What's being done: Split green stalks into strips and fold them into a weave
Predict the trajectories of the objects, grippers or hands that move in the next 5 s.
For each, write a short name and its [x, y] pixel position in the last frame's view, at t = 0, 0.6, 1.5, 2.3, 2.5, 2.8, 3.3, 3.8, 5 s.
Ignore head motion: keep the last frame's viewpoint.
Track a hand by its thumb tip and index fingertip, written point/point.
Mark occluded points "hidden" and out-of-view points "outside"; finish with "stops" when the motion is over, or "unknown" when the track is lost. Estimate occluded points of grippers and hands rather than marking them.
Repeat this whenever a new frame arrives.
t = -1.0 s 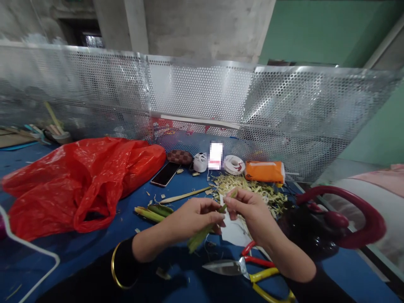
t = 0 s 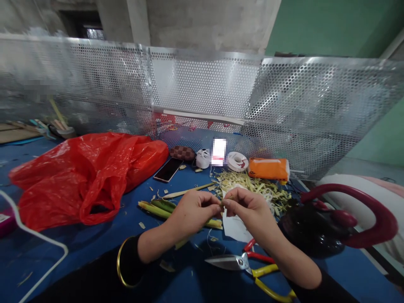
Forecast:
split green stalk: [184, 241] [197, 210] [133, 221] [128, 224] [129, 225] [130, 226] [130, 225] [131, 226] [129, 235]
tangled bundle of white string: [248, 205] [248, 205] [248, 205] [248, 205] [248, 205] [248, 205] [248, 205] [237, 199] [263, 185]
bunch of green stalks: [165, 211] [165, 211] [165, 211] [157, 221] [153, 237] [153, 252] [160, 249] [179, 243] [179, 243]
left hand: [220, 208]/[225, 212] [210, 182]/[210, 188] [144, 192]/[142, 194] [138, 191]/[137, 192] [139, 192]/[138, 193] [140, 192]/[140, 193] [141, 193]/[140, 195] [142, 194]/[143, 194] [158, 193]/[153, 202]
right hand: [222, 199]/[225, 204] [251, 185]/[249, 182] [224, 258]/[223, 258] [170, 217]/[165, 215] [168, 235]/[162, 236] [167, 249]/[161, 247] [172, 248]/[166, 253] [230, 189]/[230, 188] [274, 180]/[276, 185]

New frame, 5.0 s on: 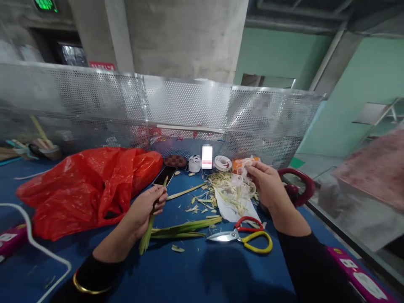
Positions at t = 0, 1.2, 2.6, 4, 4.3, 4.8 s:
split green stalk: [152, 219] [205, 212] [184, 187] [182, 188] [181, 188] [199, 200]
tangled bundle of white string: [242, 175] [214, 176] [193, 162] [190, 159] [191, 160] [215, 178]
left hand: [169, 188]/[166, 195] [215, 174]/[208, 181] [188, 159]/[184, 162] [183, 155]/[180, 160] [183, 155]/[180, 161] [214, 169]/[206, 174]
right hand: [245, 166]/[247, 170] [216, 192]/[223, 199] [248, 183]/[246, 185] [238, 168]/[239, 172] [245, 165]/[246, 171] [235, 172]/[232, 171]

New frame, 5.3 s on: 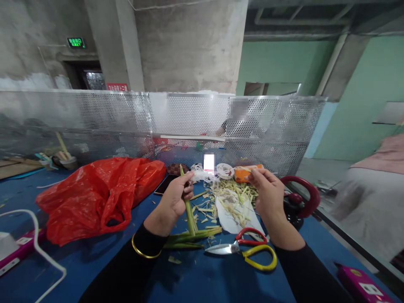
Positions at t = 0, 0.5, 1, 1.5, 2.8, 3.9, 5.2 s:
split green stalk: [188, 205] [186, 204] [189, 208] [191, 209] [194, 212] [195, 212] [192, 206]
tangled bundle of white string: [201, 175] [199, 180] [212, 189] [216, 191] [215, 194] [220, 203] [215, 188]
left hand: [194, 173]/[190, 177] [198, 172]/[191, 177] [208, 178]/[201, 181] [212, 181]/[207, 187] [215, 182]/[210, 191] [220, 183]/[213, 192] [202, 173]/[199, 179]
right hand: [253, 169]/[252, 175] [230, 185]/[232, 185] [226, 182]/[227, 184] [220, 186]/[224, 193] [228, 180]/[228, 186] [226, 181]/[228, 190] [239, 175]/[238, 179]

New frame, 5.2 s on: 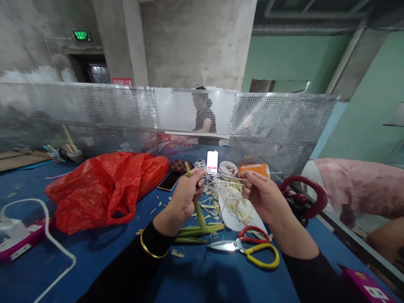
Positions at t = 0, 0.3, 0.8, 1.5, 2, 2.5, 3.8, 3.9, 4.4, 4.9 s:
split green stalk: [196, 202] [188, 193] [184, 191] [177, 187] [177, 186] [193, 203] [199, 206] [206, 213] [220, 214] [227, 191]
tangled bundle of white string: [220, 184] [216, 184] [199, 171] [187, 165] [189, 164] [208, 177] [223, 187] [231, 194] [253, 210] [260, 200]
left hand: [208, 169]/[203, 176] [200, 165]/[199, 169] [192, 162]/[191, 166] [181, 158]/[179, 161] [177, 159]/[176, 164] [203, 171]/[205, 173] [222, 177]/[214, 184] [235, 188]/[228, 189] [250, 197]/[243, 205] [258, 187]/[252, 191]
right hand: [245, 173]/[244, 177] [233, 188]/[232, 185] [260, 167]/[260, 172] [286, 162]/[291, 169] [322, 164]/[332, 165] [242, 178]/[248, 188] [262, 167]/[256, 176] [260, 168]/[254, 178] [289, 162]/[283, 172] [373, 157]/[369, 173]

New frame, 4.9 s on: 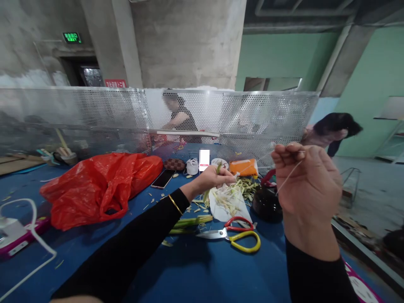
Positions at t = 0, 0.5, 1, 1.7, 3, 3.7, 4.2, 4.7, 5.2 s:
split green stalk: [211, 185] [196, 198] [184, 141] [172, 184] [156, 202] [157, 201] [159, 198] [163, 194] [167, 197]
red and yellow scissors: [224, 233] [224, 233] [224, 233] [224, 233] [225, 234] [225, 238] [218, 218] [193, 214] [193, 208]
tangled bundle of white string: [234, 190] [229, 192] [202, 153] [162, 208] [157, 205] [159, 204] [159, 202] [158, 202] [145, 195]
left hand: [237, 180]/[233, 184] [226, 199]/[223, 196] [195, 144]/[192, 146] [184, 184]/[187, 183] [178, 190]/[179, 193] [178, 189]/[179, 192] [178, 185]/[180, 189] [180, 188]/[181, 191] [183, 192]/[184, 194]
right hand: [310, 147]/[305, 160] [251, 154]/[250, 163] [265, 153]/[261, 160] [203, 180]/[203, 186] [245, 246]/[228, 231] [245, 239]/[221, 221] [216, 234]/[212, 218] [198, 212]/[190, 227] [195, 204]/[185, 213]

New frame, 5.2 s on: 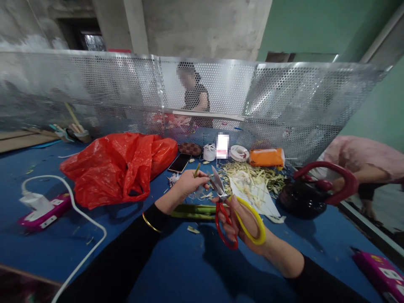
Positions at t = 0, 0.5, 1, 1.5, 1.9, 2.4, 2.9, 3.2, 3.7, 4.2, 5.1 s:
split green stalk: [192, 182] [193, 188] [194, 185] [190, 182] [178, 179] [186, 173] [166, 174] [186, 183] [206, 191] [220, 192] [227, 196]
red and yellow scissors: [223, 196] [226, 194] [227, 195] [231, 191] [252, 237] stops
left hand: [210, 179]/[209, 181] [211, 185]/[212, 182] [212, 183]/[212, 188] [209, 179]/[208, 183] [200, 165]/[199, 169] [205, 172]/[205, 176] [187, 166]/[187, 158] [208, 178]/[211, 165] [229, 194]/[233, 178] [235, 188]/[238, 189] [227, 173]/[229, 171]
right hand: [231, 194]/[216, 201] [239, 188]/[218, 202] [244, 187]/[218, 201] [238, 190]/[224, 197] [278, 245]/[252, 235] [203, 182]/[203, 179] [225, 176]/[230, 181] [245, 177]/[246, 179] [236, 185]/[237, 191] [241, 180]/[240, 186] [225, 199]/[223, 204]

